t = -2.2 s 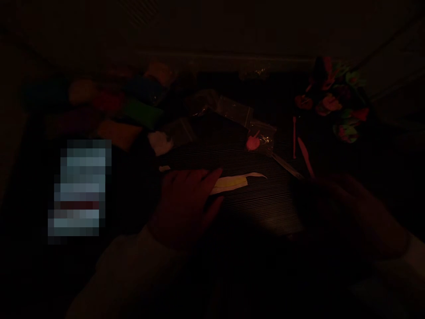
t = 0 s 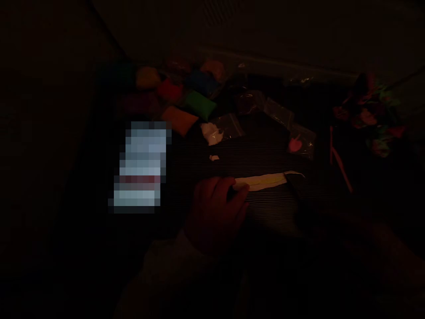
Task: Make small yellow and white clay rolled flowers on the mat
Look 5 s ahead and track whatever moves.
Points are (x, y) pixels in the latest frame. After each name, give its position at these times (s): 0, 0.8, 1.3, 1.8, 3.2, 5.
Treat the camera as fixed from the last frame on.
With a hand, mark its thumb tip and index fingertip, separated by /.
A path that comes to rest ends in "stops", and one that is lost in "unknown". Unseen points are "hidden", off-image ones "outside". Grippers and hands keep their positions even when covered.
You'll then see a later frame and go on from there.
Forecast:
yellow and white clay strip: (259, 183) (264, 181) (289, 177) (289, 177) (261, 179) (310, 214)
metal scissors: (323, 207) (341, 208) (349, 212) (321, 193) hidden (355, 175)
small pale clay offcut: (295, 173) (309, 172) (258, 164) (214, 158) hidden (202, 161)
left hand: (242, 204)/(247, 187) (251, 198)/(256, 177) (288, 179)/(286, 165) (217, 165)/(213, 155) (221, 181)/(225, 169) (261, 221)/(288, 210)

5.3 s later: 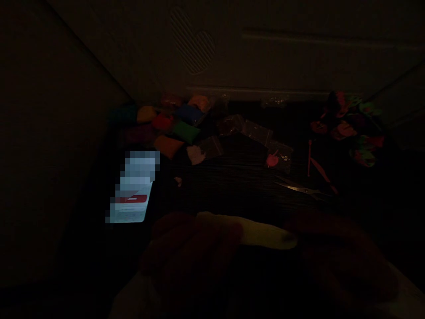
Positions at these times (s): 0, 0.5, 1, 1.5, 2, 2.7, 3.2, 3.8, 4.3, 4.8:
yellow and white clay strip: (252, 232) (254, 233) (249, 216) (250, 216) (251, 217) (251, 216) (250, 216) (253, 207) (251, 200) (245, 196)
left hand: (222, 240)/(245, 227) (229, 225)/(245, 222) (247, 219)/(247, 210) (250, 224)/(252, 215) (251, 224)/(252, 215) (249, 225)/(252, 214) (251, 225)/(252, 216) (242, 215)/(251, 206) (240, 219)/(254, 214) (238, 226)/(242, 217)
right hand: (314, 257)/(305, 244) (268, 237)/(262, 229) (270, 231)/(268, 218) (267, 224)/(261, 214) (263, 225)/(257, 215) (262, 227)/(257, 211) (262, 223)/(258, 208) (263, 224)/(261, 208) (268, 224)/(260, 217) (261, 227)/(255, 219)

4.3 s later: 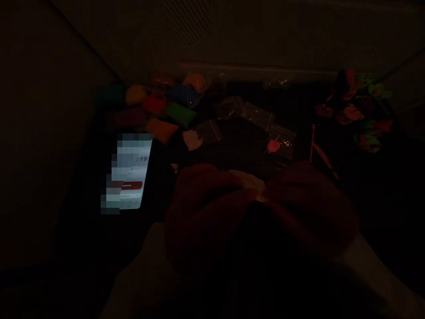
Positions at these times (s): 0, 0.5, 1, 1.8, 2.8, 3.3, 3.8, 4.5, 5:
yellow and white clay strip: (251, 182) (244, 182) (245, 180) (244, 177) stops
left hand: (239, 203)/(255, 197) (237, 212)/(241, 203) (249, 212)/(250, 207) (247, 208)/(251, 203) (232, 203)/(237, 195) (239, 203)/(247, 190) stops
right hand: (269, 208)/(261, 200) (260, 212)/(253, 205) (260, 214)/(255, 206) (260, 210)/(255, 203) (258, 209)/(252, 201) (261, 208)/(256, 202) (261, 208)/(257, 202) (259, 206)/(255, 198) (259, 205)/(255, 197)

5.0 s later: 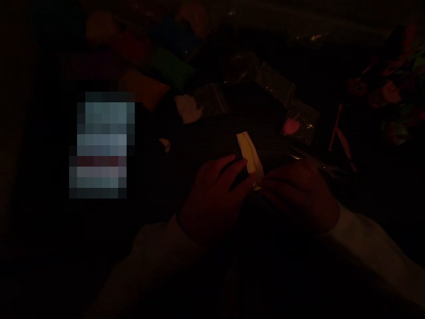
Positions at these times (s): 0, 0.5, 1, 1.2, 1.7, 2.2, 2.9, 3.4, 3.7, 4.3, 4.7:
yellow and white clay strip: (252, 160) (251, 159) (251, 159) (251, 159) (251, 159) (256, 165) (263, 173) (263, 171) (263, 171) (260, 170) (242, 164)
left hand: (245, 192)/(255, 178) (243, 191)/(255, 178) (242, 192)/(254, 175) (238, 190)/(251, 171) (237, 190)/(250, 172) (250, 175)/(266, 159) (255, 174)/(266, 162) (258, 175)/(263, 161) (258, 175)/(262, 163) (257, 176)/(262, 158) (216, 172)/(222, 155)
right hand: (266, 195)/(263, 186) (266, 192)/(263, 183) (268, 193)/(262, 181) (268, 192)/(261, 178) (271, 196)/(268, 187) (272, 201)/(267, 191) (284, 193)/(280, 182) (281, 185)/(276, 173) (278, 183)/(274, 174) (273, 180)/(269, 171) (272, 180)/(266, 169)

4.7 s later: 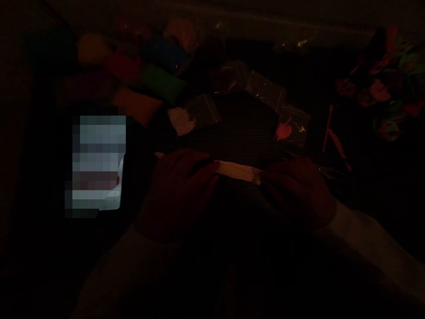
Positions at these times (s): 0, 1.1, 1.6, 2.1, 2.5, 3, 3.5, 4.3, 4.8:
left hand: (212, 181)/(217, 164) (212, 182)/(220, 166) (213, 183)/(219, 166) (213, 183)/(219, 166) (212, 182)/(218, 165) (217, 178)/(225, 166) (227, 178)/(233, 167) (226, 177)/(232, 165) (201, 169)/(209, 155)
right hand: (268, 185)/(262, 175) (270, 191)/(260, 178) (266, 190)/(255, 176) (259, 189)/(248, 175) (254, 186)/(240, 172) (265, 186)/(255, 175) (274, 196)/(263, 186) (270, 190)/(251, 177) (261, 188)/(241, 174)

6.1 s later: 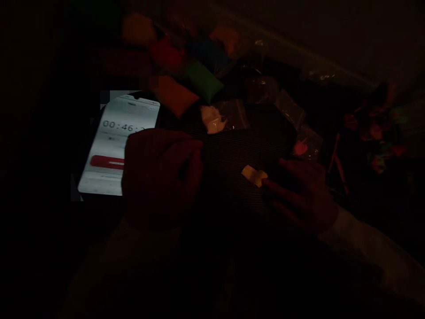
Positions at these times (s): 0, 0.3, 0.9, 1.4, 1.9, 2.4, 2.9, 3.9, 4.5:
yellow and white clay strip: (254, 175) (252, 174) (246, 171) (242, 168) (256, 178) (256, 181) (272, 178) hidden hidden
left hand: (197, 157)/(201, 145) (195, 158)/(205, 144) (197, 161)/(205, 147) (198, 162)/(204, 147) (198, 161)/(205, 149) (197, 163)/(208, 149) (207, 166)/(216, 151) unknown
right hand: (275, 202)/(265, 184) (269, 198)/(259, 177) (257, 187)/(244, 162) (251, 178)/(235, 154) (271, 196)/(260, 178) (271, 185)/(259, 180) (278, 188)/(270, 170) unknown

